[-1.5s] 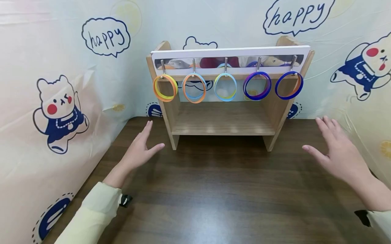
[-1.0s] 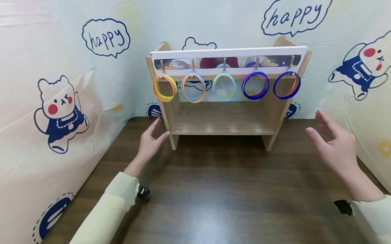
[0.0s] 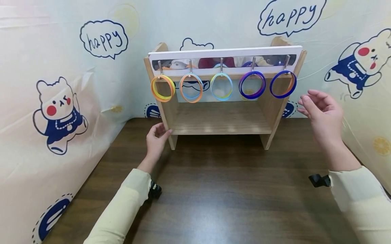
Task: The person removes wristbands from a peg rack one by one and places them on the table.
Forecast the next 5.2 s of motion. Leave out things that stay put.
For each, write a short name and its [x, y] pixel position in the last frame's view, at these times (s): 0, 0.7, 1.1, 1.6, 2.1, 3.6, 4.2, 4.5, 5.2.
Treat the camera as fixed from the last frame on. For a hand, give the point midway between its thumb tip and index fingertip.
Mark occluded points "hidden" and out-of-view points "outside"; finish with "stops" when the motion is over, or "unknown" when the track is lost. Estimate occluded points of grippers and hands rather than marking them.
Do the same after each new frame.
dark blue wristband: [283, 85] [283, 85] [283, 85] [282, 85] [283, 85] [293, 73] [272, 101] [254, 119] [215, 150]
right hand: [301, 94] [291, 87] [288, 87] [286, 88] [285, 87] [301, 75] [281, 97] [262, 115] [219, 147]

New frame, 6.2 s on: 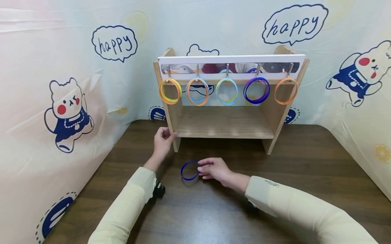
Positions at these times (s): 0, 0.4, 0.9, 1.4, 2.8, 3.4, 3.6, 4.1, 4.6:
right hand: [192, 167] [191, 167] [191, 168] [190, 169] [211, 147] [247, 122] [258, 117] [278, 108] [289, 98]

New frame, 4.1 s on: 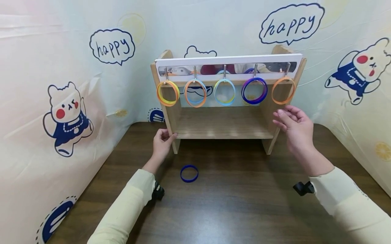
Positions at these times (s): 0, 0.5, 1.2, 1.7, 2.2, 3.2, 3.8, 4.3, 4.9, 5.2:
orange wristband: [283, 91] [283, 91] [284, 92] [285, 91] [286, 89] [299, 83] [291, 97] [269, 115] [241, 136] [232, 144]
right hand: [276, 108] [287, 98] [286, 94] [288, 93] [294, 88] [310, 83] [301, 95] [277, 112] [246, 133] [236, 141]

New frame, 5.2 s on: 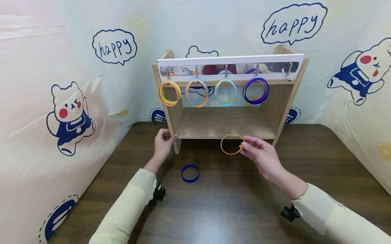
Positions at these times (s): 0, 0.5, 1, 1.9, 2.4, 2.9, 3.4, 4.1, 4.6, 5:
orange wristband: [233, 144] [218, 157] [212, 165] [211, 173] stops
right hand: [237, 141] [221, 154] [215, 162] [213, 169] [212, 171] [212, 172] [212, 172] [218, 157] [233, 134] [247, 118]

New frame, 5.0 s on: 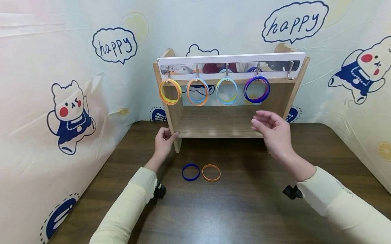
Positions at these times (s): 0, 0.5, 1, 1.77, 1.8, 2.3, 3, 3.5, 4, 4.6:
dark blue wristband: [257, 89] [257, 89] [257, 90] [257, 90] [258, 90] [259, 89] [262, 88] [258, 95] [251, 119] [241, 144]
right hand: [248, 117] [260, 101] [259, 92] [259, 91] [259, 92] [262, 90] [267, 85] [264, 93] [256, 117] [243, 141]

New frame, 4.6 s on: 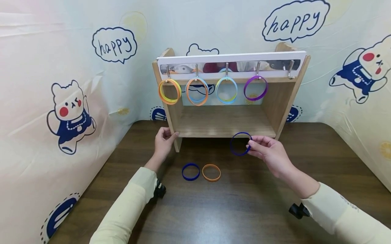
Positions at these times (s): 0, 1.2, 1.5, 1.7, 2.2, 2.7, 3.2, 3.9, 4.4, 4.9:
dark blue wristband: [241, 144] [233, 168] [233, 170] [233, 172] stops
right hand: [243, 141] [235, 164] [234, 166] [235, 166] [234, 168] [234, 169] [234, 170] [237, 158] [241, 138] [250, 114]

